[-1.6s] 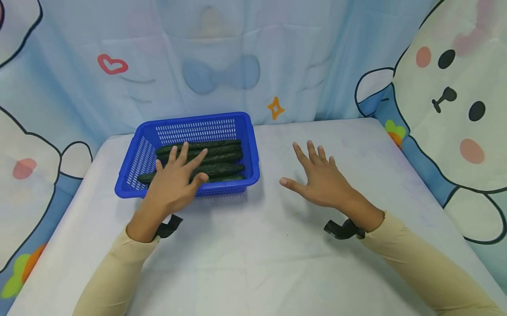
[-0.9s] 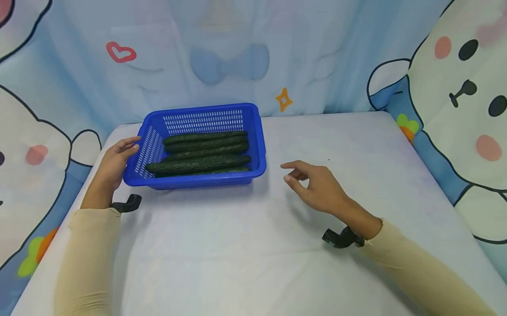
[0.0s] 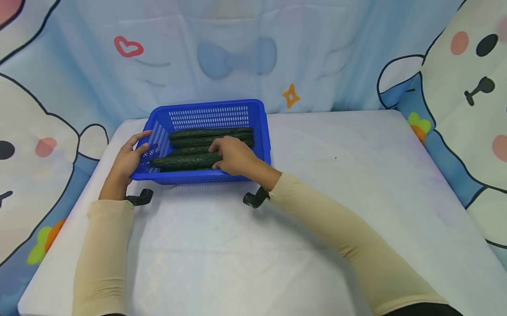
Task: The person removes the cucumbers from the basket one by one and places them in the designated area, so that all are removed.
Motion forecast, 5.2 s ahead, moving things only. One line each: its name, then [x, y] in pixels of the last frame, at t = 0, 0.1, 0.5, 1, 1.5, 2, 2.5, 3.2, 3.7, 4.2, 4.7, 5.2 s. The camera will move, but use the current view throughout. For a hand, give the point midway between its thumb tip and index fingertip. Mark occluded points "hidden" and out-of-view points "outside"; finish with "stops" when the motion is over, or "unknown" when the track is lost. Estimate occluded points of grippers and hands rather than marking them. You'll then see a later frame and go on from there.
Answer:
dark green cucumber: [202, 161] [202, 161] [203, 160] [203, 161] [203, 160] [203, 161] [204, 159] [203, 158] [203, 159] [205, 153] [214, 148] [233, 140]
right hand: [227, 159] [223, 159] [221, 160] [223, 161] [225, 162] [225, 160] [225, 154] [222, 152] [219, 160] [223, 147] [237, 142] [259, 133]

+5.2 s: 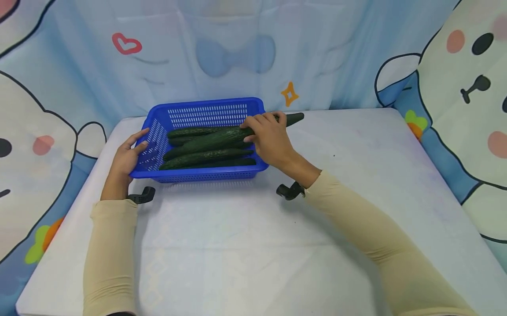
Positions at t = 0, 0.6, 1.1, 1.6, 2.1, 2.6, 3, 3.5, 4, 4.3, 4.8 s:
dark green cucumber: [233, 137] [283, 117] [310, 109] [316, 108] [313, 116] [311, 122] [310, 123] [312, 127] stops
right hand: [258, 131] [299, 117] [324, 109] [330, 108] [324, 114] [323, 120] [323, 121] [318, 115] [298, 114] [267, 133] [232, 161]

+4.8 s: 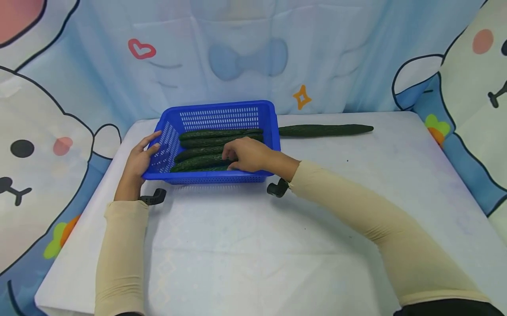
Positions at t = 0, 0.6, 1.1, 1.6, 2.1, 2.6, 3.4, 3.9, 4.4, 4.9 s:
dark green cucumber: [220, 169] [220, 169] [220, 169] [220, 168] [217, 165] [217, 165] [216, 161] [214, 155] [221, 148] [234, 150]
right hand: [241, 164] [242, 169] [243, 169] [241, 168] [237, 165] [235, 165] [235, 162] [233, 152] [241, 142] [261, 142]

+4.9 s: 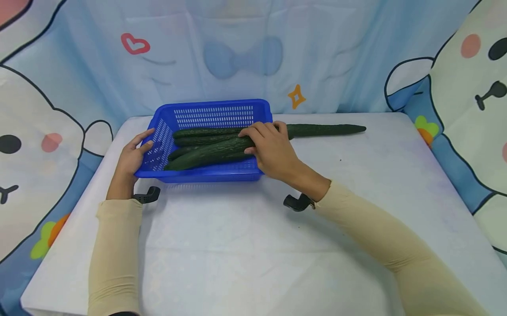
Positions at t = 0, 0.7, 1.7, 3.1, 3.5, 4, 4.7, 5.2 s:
dark green cucumber: [229, 148] [297, 132] [331, 133] [316, 140] stops
right hand: [257, 141] [317, 132] [349, 134] [331, 139] [330, 140] [326, 141] [245, 157] [230, 157]

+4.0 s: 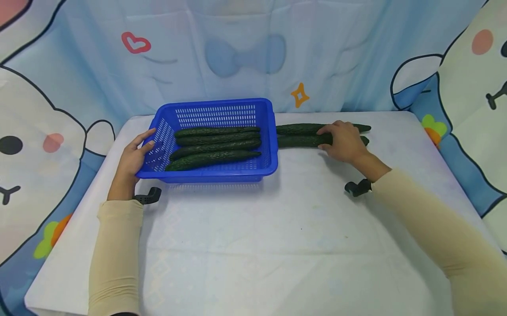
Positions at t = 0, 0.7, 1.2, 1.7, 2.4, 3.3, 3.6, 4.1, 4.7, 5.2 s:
right hand: [330, 140] [247, 158] [232, 157] [234, 157] [233, 160] [239, 167] [239, 164] [234, 157] [226, 151] [224, 152]

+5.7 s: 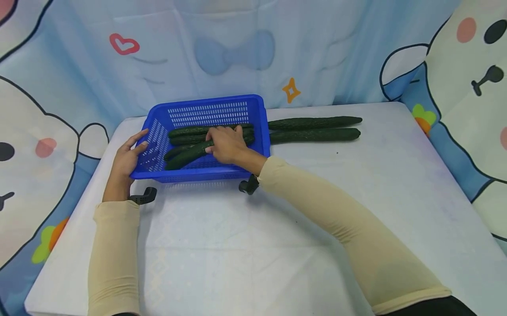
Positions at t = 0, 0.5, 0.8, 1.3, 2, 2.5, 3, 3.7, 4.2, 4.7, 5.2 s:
dark green cucumber: [207, 147] [207, 145] [207, 144] [219, 136] [254, 129] [283, 128] [313, 127] [330, 134] [322, 144] [315, 144] [312, 143]
right hand: [221, 144] [223, 140] [225, 138] [239, 131] [275, 127] [304, 127] [331, 125] [353, 132] [336, 142] [329, 143] [327, 140]

